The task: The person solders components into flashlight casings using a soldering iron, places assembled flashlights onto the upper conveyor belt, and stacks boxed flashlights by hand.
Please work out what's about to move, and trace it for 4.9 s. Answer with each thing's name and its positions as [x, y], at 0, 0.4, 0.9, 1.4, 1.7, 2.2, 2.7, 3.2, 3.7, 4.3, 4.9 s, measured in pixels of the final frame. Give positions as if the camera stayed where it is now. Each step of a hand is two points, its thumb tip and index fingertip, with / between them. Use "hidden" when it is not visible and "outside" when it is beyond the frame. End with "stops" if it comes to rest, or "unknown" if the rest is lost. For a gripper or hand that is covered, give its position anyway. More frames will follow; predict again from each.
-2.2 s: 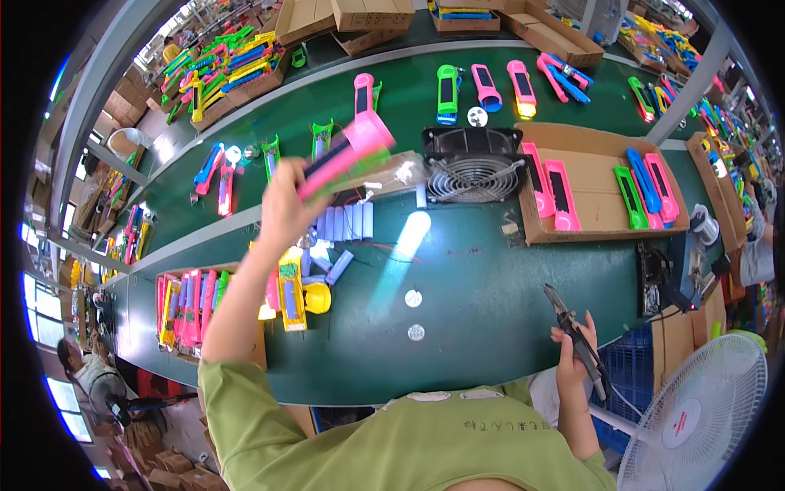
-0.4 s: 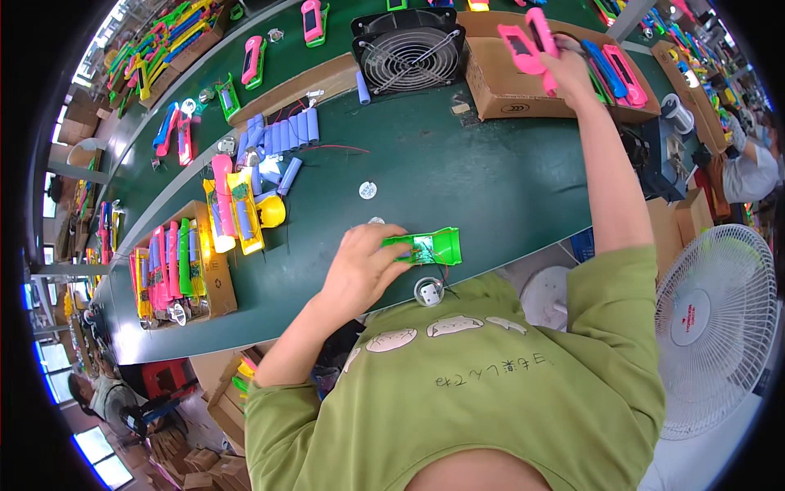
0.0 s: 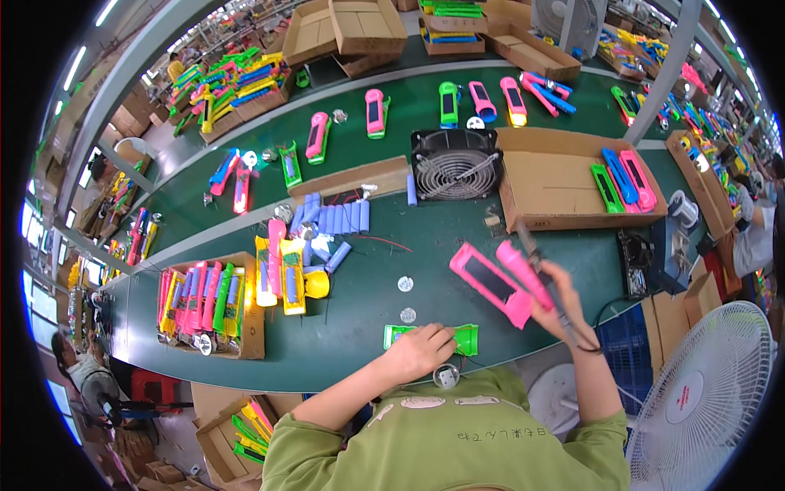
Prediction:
soldering iron: [548, 282] [508, 311] [495, 340] [501, 324] [495, 322] [493, 321] [516, 331] [501, 341] [501, 332] [531, 336] [516, 327]
pink solar panel cover: [489, 284] [480, 284] [461, 325] [448, 324] [451, 325] [450, 325] [458, 326] [452, 323] [455, 324] [435, 324] [435, 323]
left hand: [441, 354]/[451, 342] [444, 328]/[440, 324] [424, 318]/[427, 310] [414, 321]/[415, 321] [414, 320]/[415, 321] [415, 321]/[415, 321] [415, 321]/[415, 323] [410, 316]/[410, 317] [454, 344]/[463, 337] [441, 327]/[441, 325] [440, 325]/[439, 325]
right hand: [530, 295]/[543, 260] [506, 322]/[510, 302] [493, 345]/[486, 325] [487, 325]/[487, 317] [482, 321]/[480, 317] [477, 322]/[476, 317] [502, 335]/[509, 321] [485, 351]/[493, 321] [489, 344]/[496, 315] [514, 337]/[519, 324] [502, 329]/[501, 320]

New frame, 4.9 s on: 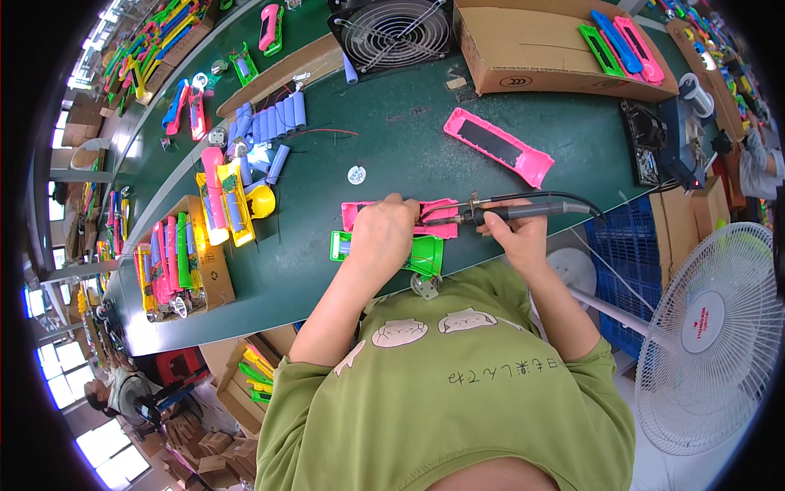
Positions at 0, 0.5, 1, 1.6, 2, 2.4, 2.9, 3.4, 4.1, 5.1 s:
soldering iron: [503, 214] [516, 230] [455, 245] [460, 244] [497, 234] [569, 199] [560, 191] [554, 176] [541, 183] [489, 233]
green flashlight casing with battery: [386, 250] [386, 250] [386, 250] [386, 250] [393, 253] [395, 265] [182, 93] [209, 95] stops
green flashlight casing with battery: [244, 65] [244, 65] [244, 65] [244, 65] [244, 65] [244, 65] [244, 65] [250, 47] [389, 204] [403, 242]
pink solar panel cover: [400, 217] [400, 218] [400, 218] [399, 219] [398, 220] [379, 250] [170, 97] [197, 89] stops
pink solar panel cover: [498, 146] [498, 146] [498, 146] [498, 146] [498, 146] [498, 146] [499, 146] [497, 147] [485, 159] [435, 208]
left hand: [408, 219]/[408, 218] [408, 220]/[407, 219] [407, 222]/[408, 217] [409, 223]/[407, 216] [363, 272]/[365, 199] [363, 266]/[348, 255] [193, 114]/[177, 124] [272, 54]/[250, 73] [328, 213]/[349, 173] [377, 202]/[377, 196]
right hand: [485, 217]/[484, 206] [497, 235]/[497, 222] [430, 281]/[442, 218] [437, 270]/[449, 219] [461, 250]/[479, 204] [557, 189]/[561, 173] [552, 188]/[558, 172] [536, 190]/[555, 163] [518, 192]/[537, 158] [478, 241]/[478, 218]

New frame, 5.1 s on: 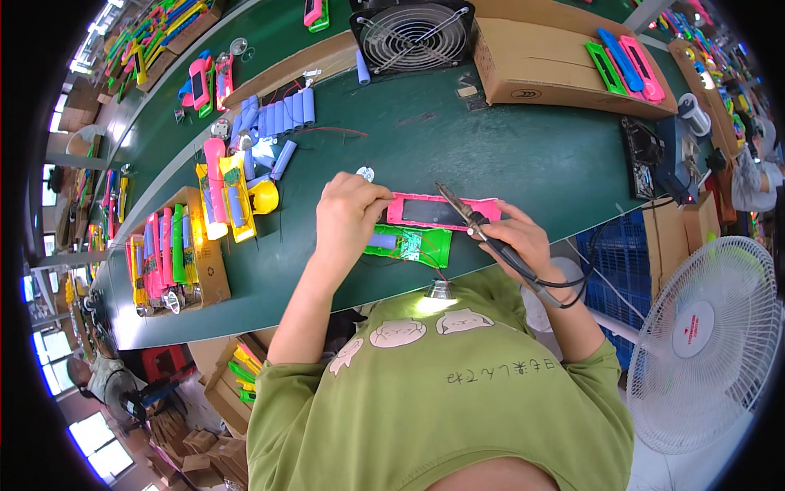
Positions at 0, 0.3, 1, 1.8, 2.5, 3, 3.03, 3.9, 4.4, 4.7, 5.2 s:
soldering iron: [493, 239] [492, 210] [489, 206] [512, 226] [494, 225] [525, 213] [524, 213] [527, 240] [464, 234] [483, 235] [544, 218]
green flashlight casing with battery: [405, 244] [405, 244] [405, 244] [405, 244] [404, 243] [398, 244] [398, 244] [398, 244] [409, 240] [408, 235] [397, 226]
pink solar panel cover: [442, 212] [439, 213] [439, 212] [444, 214] [419, 210] [411, 209] [411, 209] [409, 211] [419, 206] [412, 206] [392, 203]
left hand: [385, 204]/[385, 198] [392, 212]/[393, 209] [391, 210]/[391, 210] [394, 208]/[394, 202] [430, 229]/[441, 223] [420, 211]/[420, 211] [419, 210]/[419, 210] [421, 210]/[419, 211] [411, 246]/[418, 209] [376, 256]/[380, 197] [350, 225]/[332, 212]
right hand: [481, 246]/[484, 224] [482, 213]/[481, 201] [470, 205]/[468, 199] [488, 242]/[504, 202] [472, 237]/[483, 196] [510, 217]/[511, 204] [511, 214]/[510, 203] [500, 239]/[506, 222] [442, 265]/[457, 206] [456, 253]/[472, 202] [519, 215]/[535, 194]

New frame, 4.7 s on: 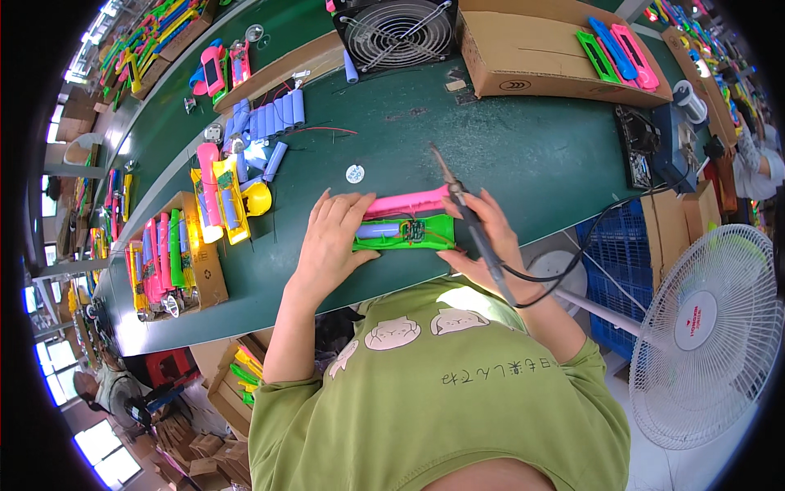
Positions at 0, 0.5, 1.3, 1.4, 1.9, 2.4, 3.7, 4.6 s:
soldering iron: [475, 230] [537, 210] [640, 130] [648, 85] [645, 71] [622, 63] [481, 207] [483, 207]
green flashlight casing with battery: [400, 232] [387, 222] [195, 96] stops
pink solar panel cover: [402, 203] [381, 199] [186, 93] stops
pink flashlight casing with battery: [240, 64] [240, 64] [240, 64] [240, 64] [261, 47] [278, 29] [381, 246] [393, 251]
blue solar panel cover: [612, 48] [612, 48] [612, 48] [612, 48] [609, 46] [588, 49] [440, 161] [413, 217]
pink solar panel cover: [634, 55] [634, 55] [634, 55] [634, 55] [628, 50] [608, 56] [477, 132] [477, 132]
left hand: [369, 254]/[370, 194] [341, 223]/[322, 211] [196, 102]/[181, 103] [216, 66]/[200, 78] [269, 66]/[254, 56] [268, 82]/[266, 34] [412, 226]/[416, 216] [365, 219]/[365, 218]
right hand: [448, 248]/[462, 196] [512, 208]/[528, 186] [621, 114]/[630, 98] [631, 71]/[640, 55] [619, 72]/[631, 37] [605, 74]/[612, 32] [484, 213]/[480, 193] [467, 212]/[467, 201]

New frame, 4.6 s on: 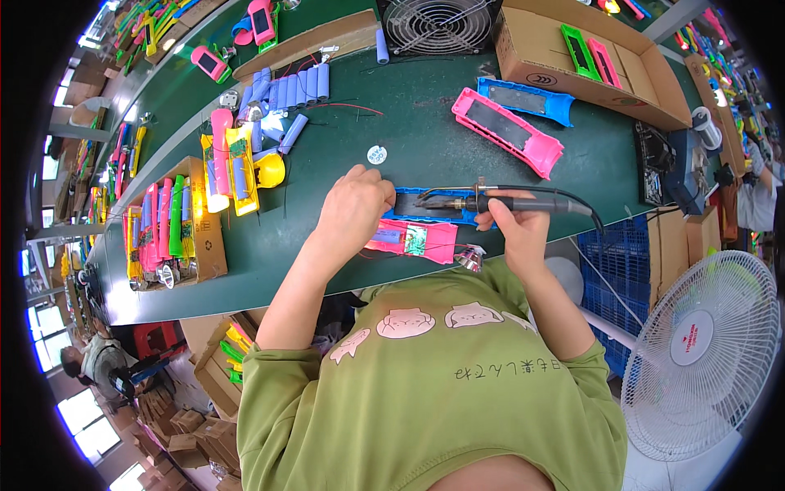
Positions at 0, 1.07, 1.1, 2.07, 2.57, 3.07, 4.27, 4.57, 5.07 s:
soldering iron: [505, 203] [526, 201] [552, 206] [603, 155] [561, 182] [554, 200] [607, 204] [550, 148] [550, 128]
blue solar panel cover: [432, 205] [506, 194] [524, 188] [490, 161] hidden hidden hidden hidden hidden
pink solar panel cover: [507, 129] [507, 129] [507, 129] [507, 129] [507, 130] [507, 129] [598, 154] [607, 154] [607, 154]
left hand: [383, 202]/[384, 201] [372, 211]/[370, 208] [372, 211]/[370, 208] [409, 160]/[413, 106] unknown
right hand: [489, 206]/[489, 195] [521, 200]/[512, 178] [539, 194]/[534, 173] [561, 162]/[591, 128] [530, 185]/[556, 157] [535, 194]/[548, 175] [603, 197]/[610, 185] [561, 150]/[548, 125] [553, 142]/[538, 112]

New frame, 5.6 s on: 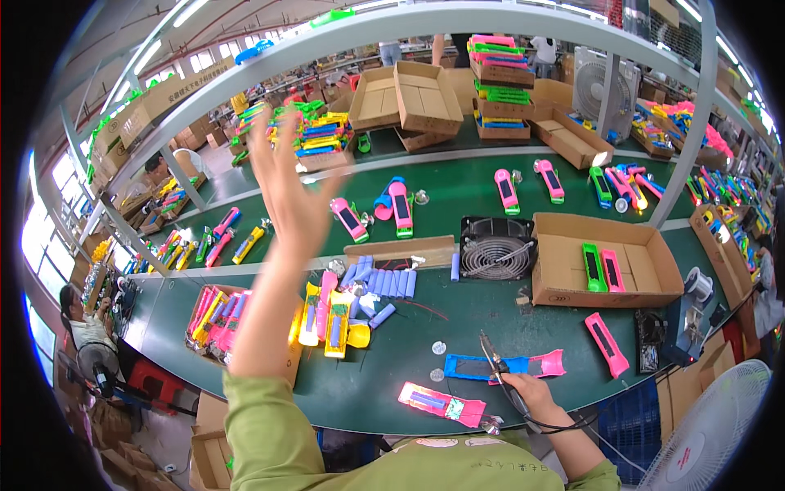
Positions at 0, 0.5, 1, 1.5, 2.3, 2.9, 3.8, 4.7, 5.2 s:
soldering iron: [505, 381] [506, 379] [498, 376] [498, 378] [501, 379] [522, 380] [499, 406] [507, 384] [505, 385]
blue solar panel cover: [254, 52] [292, 30] [348, 17] [360, 8] [395, 6] hidden hidden hidden hidden
blue solar panel cover: [486, 367] [492, 353] [490, 356] [491, 356] [492, 355] [500, 365] [473, 382] [465, 383] [464, 383]
left hand: [344, 170]/[300, 125] [298, 28]/[283, 28] [367, 18]/[339, 16] outside/[356, 0] outside outside [435, 375]/[436, 372] stops
right hand: [511, 392]/[506, 375] [509, 386]/[505, 372] [507, 390]/[498, 379] [508, 391]/[500, 378] [510, 389]/[502, 376] [526, 393]/[518, 380] [503, 405]/[496, 397] [496, 384]/[496, 380] [494, 386]/[494, 381]

